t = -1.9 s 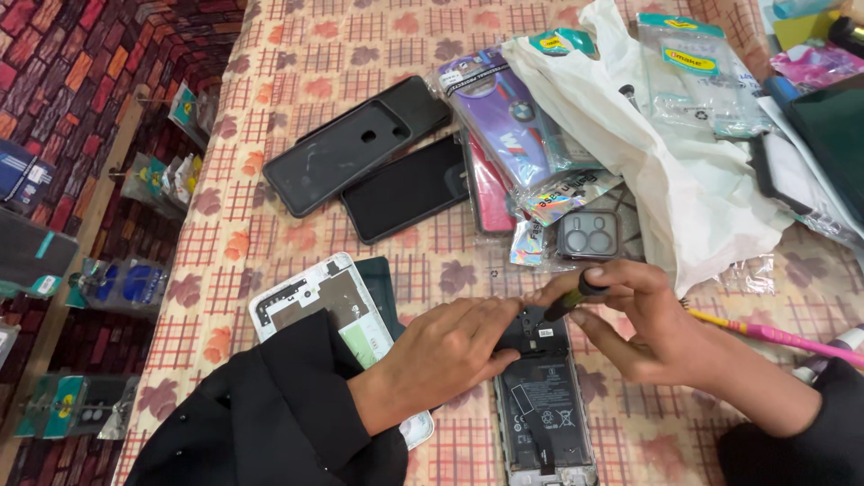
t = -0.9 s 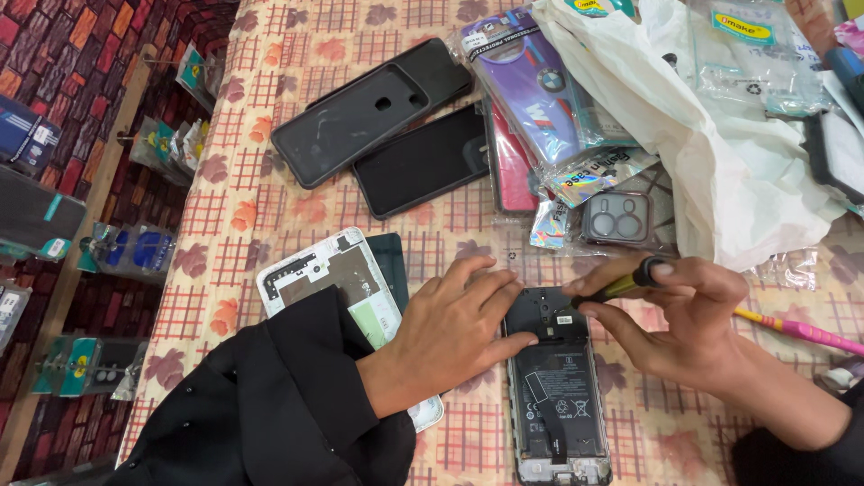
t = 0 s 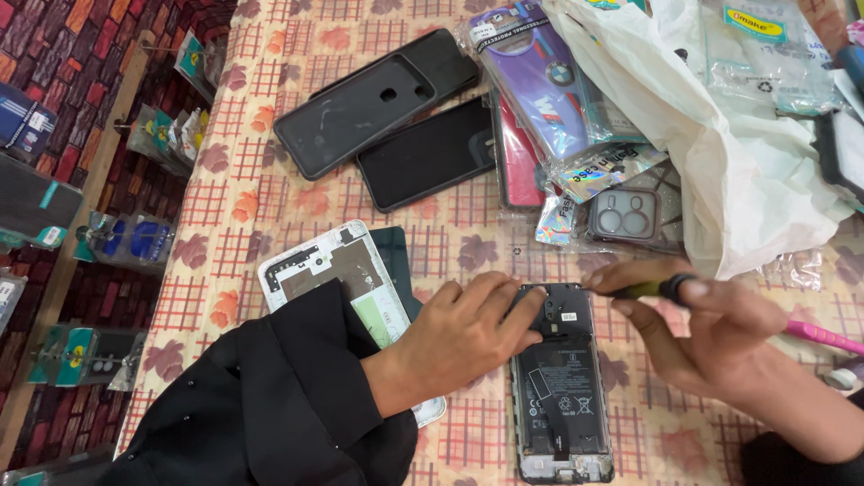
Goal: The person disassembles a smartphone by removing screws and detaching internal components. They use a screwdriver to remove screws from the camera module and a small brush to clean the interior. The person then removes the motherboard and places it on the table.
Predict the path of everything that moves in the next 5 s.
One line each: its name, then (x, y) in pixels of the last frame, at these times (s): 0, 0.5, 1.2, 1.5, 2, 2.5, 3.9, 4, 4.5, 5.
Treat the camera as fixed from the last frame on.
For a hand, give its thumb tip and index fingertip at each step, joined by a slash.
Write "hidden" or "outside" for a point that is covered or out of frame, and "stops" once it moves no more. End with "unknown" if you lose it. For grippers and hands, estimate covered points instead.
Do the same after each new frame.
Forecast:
green and black screwdriver: (640, 289) (613, 301) (610, 305) (618, 295) (605, 300) (604, 302) (594, 308) (597, 304) (579, 413) (610, 406)
left hand: (536, 341)/(533, 289) (523, 333)/(541, 273) (511, 326)/(551, 289) (533, 344)/(532, 280) (535, 352)/(518, 283) (534, 346)/(537, 283) (511, 346)/(533, 278) (490, 341)/(534, 284) (498, 334)/(502, 316) (503, 332)/(503, 320)
right hand: (623, 302)/(680, 283) (610, 323)/(632, 290) (606, 325)/(632, 295) (602, 318)/(657, 292) (596, 337)/(646, 295) (584, 325)/(633, 275) (576, 324)/(611, 302) (588, 324)/(629, 291) (620, 428)/(587, 385) (635, 402)/(599, 366)

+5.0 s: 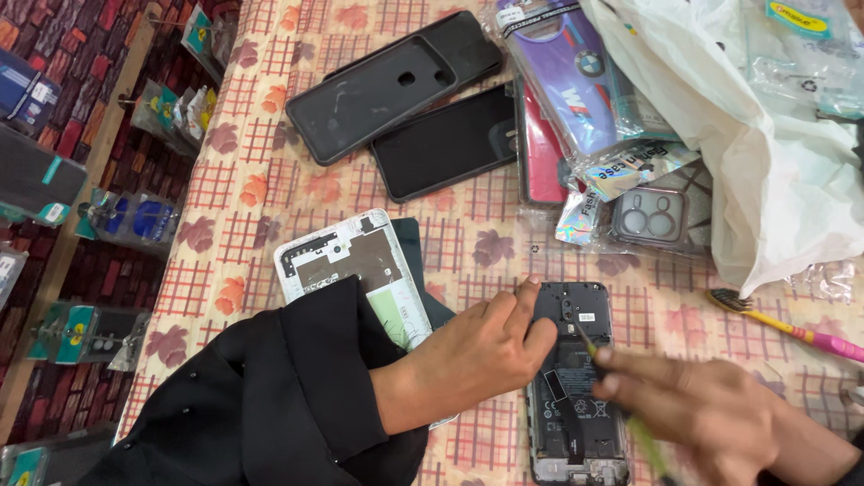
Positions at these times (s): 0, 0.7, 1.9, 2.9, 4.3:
green and black screwdriver: (626, 412) (656, 319) (619, 287) (627, 279) (632, 294)
left hand: (517, 330)/(518, 318) (516, 330)/(512, 328) (530, 342)/(531, 301) (513, 329)/(538, 302) (550, 351)/(550, 292)
right hand: (652, 409)/(615, 369) (655, 345)/(639, 317) (604, 315)/(657, 269) (602, 309)/(672, 258) (610, 320)/(671, 274)

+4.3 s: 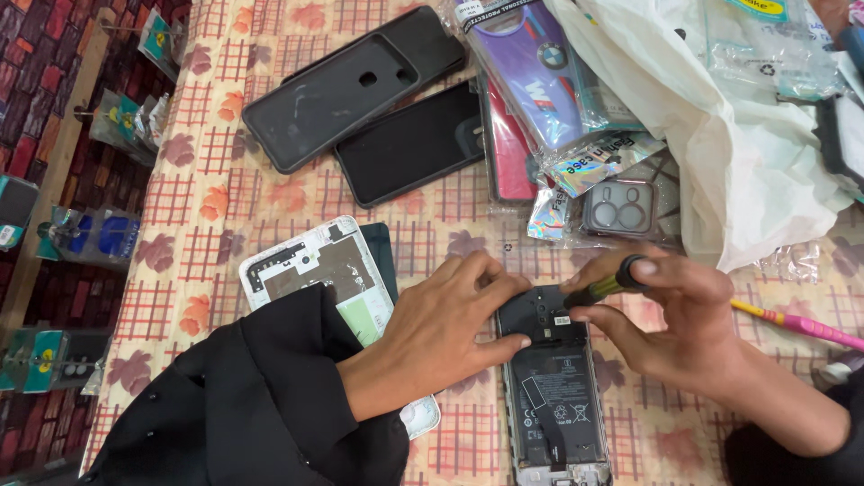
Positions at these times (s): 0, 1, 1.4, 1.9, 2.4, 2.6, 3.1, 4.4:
green and black screwdriver: (599, 288) (641, 226) (626, 217) (622, 221) (620, 225) (665, 242) (713, 355) (661, 389)
black plastic motherboard cover: (540, 315) (540, 315) (540, 315) (546, 316) (429, 215) (439, 218) stops
left hand: (524, 349)/(522, 289) (526, 351)/(521, 283) (532, 373)/(518, 283) (528, 339)/(533, 294) (415, 211)/(400, 191) (428, 227)/(415, 185) (510, 370)/(516, 304) (510, 370)/(527, 293)
right hand: (581, 314)/(634, 266) (623, 251)/(700, 171) (594, 254)/(672, 156) (588, 260)/(661, 159) (593, 255)/(669, 155) (612, 271)/(741, 182) (628, 353)/(667, 322) (597, 385)/(600, 368)

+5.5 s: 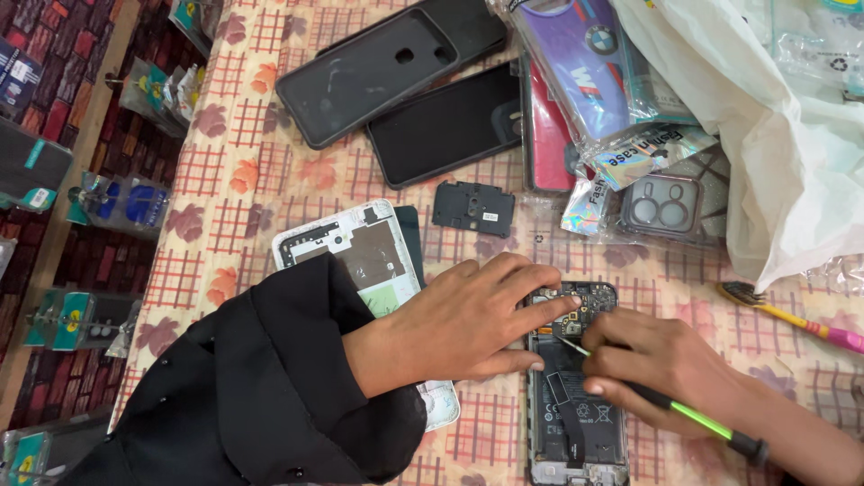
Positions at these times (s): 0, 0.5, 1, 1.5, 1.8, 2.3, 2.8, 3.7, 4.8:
green and black screwdriver: (661, 400) (638, 396) (681, 346) (651, 369) (647, 352) (636, 347) outside outside outside
phone motherboard: (578, 308) (578, 308) (578, 308) (563, 306) (567, 306) (567, 303) (756, 328) (728, 310) (728, 310)
pink and yellow toothbrush: (828, 333) (828, 333) (828, 333) (828, 333) (828, 333) (828, 333) (828, 333) (828, 333) (848, 283)
left hand: (535, 371)/(569, 300) (523, 367)/(567, 300) (532, 366)/(567, 301) (547, 400)/(559, 383) (537, 416)/(536, 396) (551, 418)/(550, 383) (541, 411)/(546, 383) (536, 410)/(525, 395) (543, 405)/(540, 386)
right hand: (587, 387)/(600, 374) (583, 407)/(592, 378) (611, 321)/(625, 299) (589, 332)/(601, 317) (580, 323)/(604, 302) (571, 336)/(598, 303) (748, 320)/(789, 282) outside outside/(859, 272)

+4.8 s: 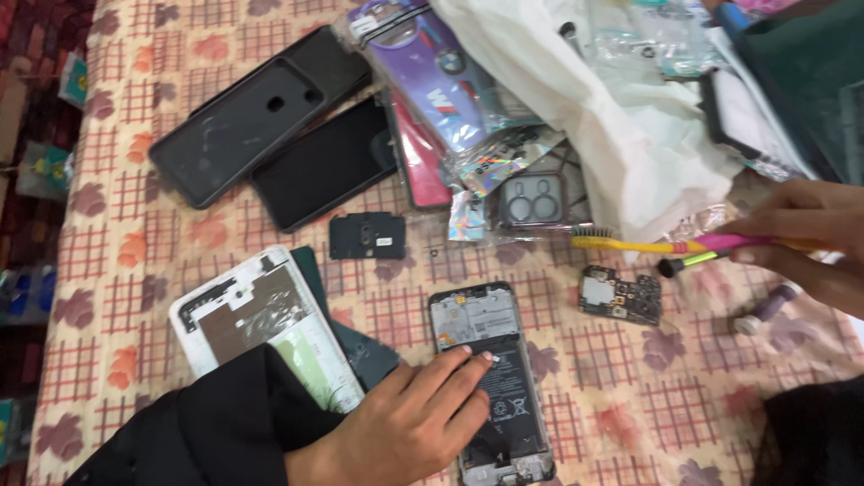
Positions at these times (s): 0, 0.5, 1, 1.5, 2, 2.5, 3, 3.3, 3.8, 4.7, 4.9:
pink and yellow toothbrush: (702, 244) (555, 319) (557, 292) (578, 294) (602, 306) (635, 295) (621, 275) (617, 312) (614, 278) (706, 298) (706, 298)
left hand: (470, 410)/(466, 393) (482, 409)/(472, 397) (483, 399)/(470, 400) (486, 403)/(471, 400) (479, 397)/(470, 395) (484, 409)/(472, 395) (486, 415)/(473, 396) (485, 412)/(471, 394) stops
right hand: (741, 260)/(714, 232) (606, 321)/(566, 299) (592, 310)/(575, 291) (612, 311)/(584, 297) (632, 305)/(608, 290) (654, 303)/(625, 280) (645, 292)/(623, 274) (649, 301)/(625, 289) (648, 284)/(632, 272) (729, 286)/(717, 258) (729, 291)/(717, 260)

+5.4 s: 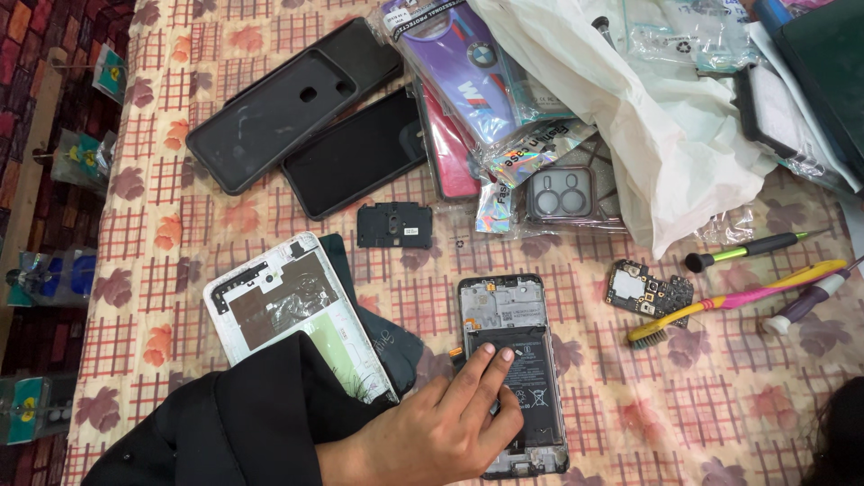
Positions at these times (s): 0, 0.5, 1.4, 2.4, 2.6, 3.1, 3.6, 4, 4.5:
phone motherboard: (649, 293) (649, 293) (649, 293) (649, 293) (649, 293) (667, 250) (501, 292) (504, 299) (501, 302)
right hand: (740, 303)/(725, 263) (717, 317)/(702, 268) (695, 324)/(678, 261) (721, 334)/(696, 289) (688, 312)/(674, 270) (667, 261)/(673, 229) (505, 307)/(502, 266) (512, 308)/(505, 276) (507, 321)/(502, 273)

